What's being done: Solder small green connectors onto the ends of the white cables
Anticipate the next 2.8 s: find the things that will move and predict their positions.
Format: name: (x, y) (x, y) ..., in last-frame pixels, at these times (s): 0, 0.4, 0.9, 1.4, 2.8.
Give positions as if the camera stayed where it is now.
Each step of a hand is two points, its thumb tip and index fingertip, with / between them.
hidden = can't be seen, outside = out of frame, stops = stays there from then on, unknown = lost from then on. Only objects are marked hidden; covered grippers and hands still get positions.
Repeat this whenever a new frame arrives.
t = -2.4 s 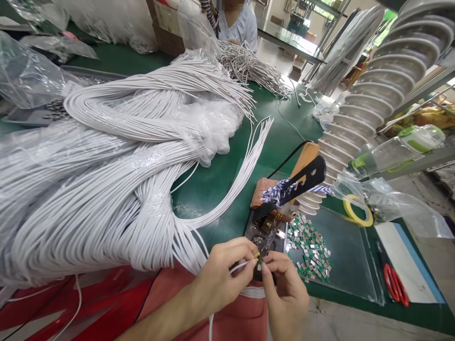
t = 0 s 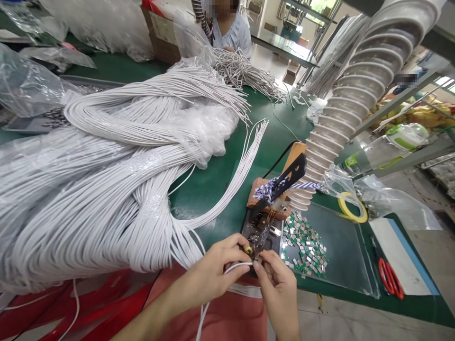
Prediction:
left hand: (248, 267)/(254, 274) (245, 261)/(246, 274) (246, 260)/(249, 274) (246, 264)/(247, 277) (242, 258)/(241, 274)
right hand: (257, 263)/(252, 258) (265, 264)/(264, 265) (258, 265)/(257, 272) (259, 268)/(258, 276) (258, 269)/(257, 279)

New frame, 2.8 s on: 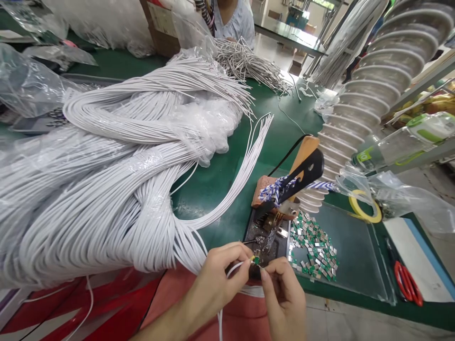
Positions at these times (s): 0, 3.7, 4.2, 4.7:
small bunch of white cables: (252, 291) (306, 323) outside (247, 332)
small yellow-handled tool: (252, 259) hidden hidden outside
left hand: (247, 261)/(246, 278) (300, 330)/(308, 326) outside (249, 320)/outside
right hand: (264, 272)/(263, 283) (319, 308)/(310, 318) (313, 323)/(290, 336) (254, 320)/outside

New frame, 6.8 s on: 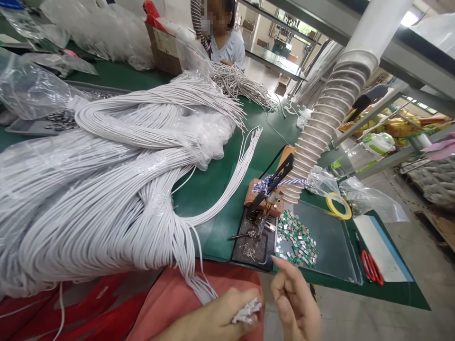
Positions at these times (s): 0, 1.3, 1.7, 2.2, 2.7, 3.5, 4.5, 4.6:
small bunch of white cables: (245, 312) (222, 258) (224, 265) (226, 256) (224, 255) (227, 255) (233, 257) (232, 257)
small yellow-handled tool: hidden (247, 264) (249, 265) (247, 256) (248, 252) (247, 248) (250, 243) (250, 243)
small green connector: hidden hidden hidden (288, 233) (252, 256) (250, 254) (253, 252) (253, 252)
left hand: (265, 324)/(260, 324) (246, 268)/(244, 275) (248, 270)/(251, 278) (249, 259)/(244, 270) (248, 256)/(246, 266) (244, 251)/(243, 262) (245, 247)/(247, 258) (245, 248)/(248, 257)
right hand: (280, 298)/(271, 265) (248, 275)/(244, 284) (281, 242)/(279, 245) (289, 233)/(290, 236) (257, 253)/(256, 258) (251, 257)/(252, 252) (261, 255)/(261, 263) (259, 256)/(260, 263)

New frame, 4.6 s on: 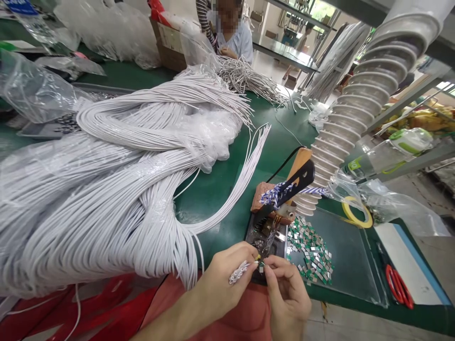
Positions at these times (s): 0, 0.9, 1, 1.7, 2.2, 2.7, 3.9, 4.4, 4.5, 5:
small bunch of white cables: (237, 273) (234, 267) (234, 267) (235, 267) (235, 268) (237, 269) (224, 286) (217, 303) (223, 306) (236, 320)
small yellow-handled tool: (257, 257) (255, 258) (255, 258) (250, 254) (255, 261) (254, 262) hidden (230, 324) (225, 337) outside
small green connector: (261, 266) (257, 267) (257, 268) (258, 262) (260, 263) (258, 264) (253, 277) (303, 315) hidden hidden
left hand: (252, 263)/(255, 274) (250, 261)/(250, 273) (250, 262)/(250, 274) (252, 266)/(248, 282) (253, 267)/(257, 279) (251, 264)/(250, 279) (244, 276)/(245, 293) (246, 287)/(247, 310) (250, 301)/(246, 329) (267, 336)/outside
right hand: (268, 271)/(268, 280) (269, 268)/(269, 276) (263, 266)/(265, 272) (260, 268)/(256, 265) (262, 267)/(257, 266) (270, 268)/(269, 275) (255, 288)/(256, 285) (311, 315)/(310, 330) unknown

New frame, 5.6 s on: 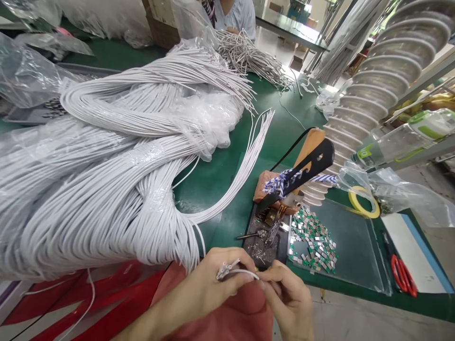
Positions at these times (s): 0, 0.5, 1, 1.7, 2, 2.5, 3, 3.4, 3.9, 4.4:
small bunch of white cables: (226, 270) (229, 257) (233, 260) (234, 263) (229, 258) (228, 257) (235, 253) (239, 244) (234, 246) (232, 248)
small yellow-handled tool: (249, 285) (255, 251) (256, 255) (256, 259) (255, 256) (255, 253) (257, 251) (260, 244) (257, 247) (257, 248)
small green connector: hidden hidden hidden (278, 264) (261, 264) (259, 261) (259, 261) (263, 255) stops
left hand: (252, 276)/(252, 280) (253, 265)/(257, 271) (255, 269)/(259, 274) (257, 264)/(256, 275) (254, 260)/(254, 273) (251, 258)/(252, 270) (254, 257)/(250, 267) (258, 252)/(254, 258) (257, 252)/(252, 259) (256, 254)/(253, 264)
right hand: (261, 280)/(254, 284) (260, 273)/(254, 284) (300, 254)/(299, 256) (282, 269)/(279, 260) (265, 265)/(264, 261) (261, 266)/(260, 259) (273, 262)/(272, 271) (271, 260)/(269, 265) (264, 259)/(264, 266) (263, 259)/(264, 274)

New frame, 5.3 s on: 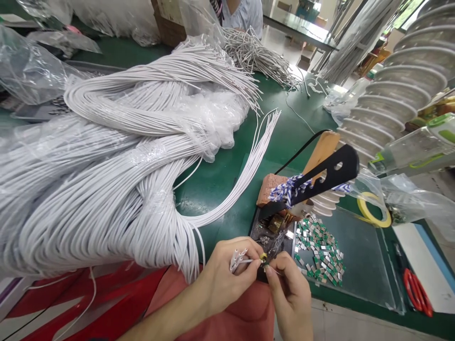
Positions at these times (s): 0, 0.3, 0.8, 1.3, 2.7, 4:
small bunch of white cables: (237, 260) (238, 260) (235, 255) (235, 256) (239, 257) (225, 301)
small yellow-handled tool: (263, 256) (264, 256) (260, 257) (259, 252) (263, 254) (228, 339)
small green connector: (265, 267) (267, 266) (262, 266) (265, 267) (267, 264) (333, 337)
left hand: (260, 259)/(259, 272) (260, 260)/(259, 272) (258, 261)/(251, 269) (259, 262)/(257, 274) (261, 257)/(255, 274) (251, 298)/(246, 323)
right hand: (269, 267)/(270, 281) (273, 270)/(271, 285) (264, 270)/(265, 283) (268, 265)/(264, 269) (273, 268)/(271, 270) outside

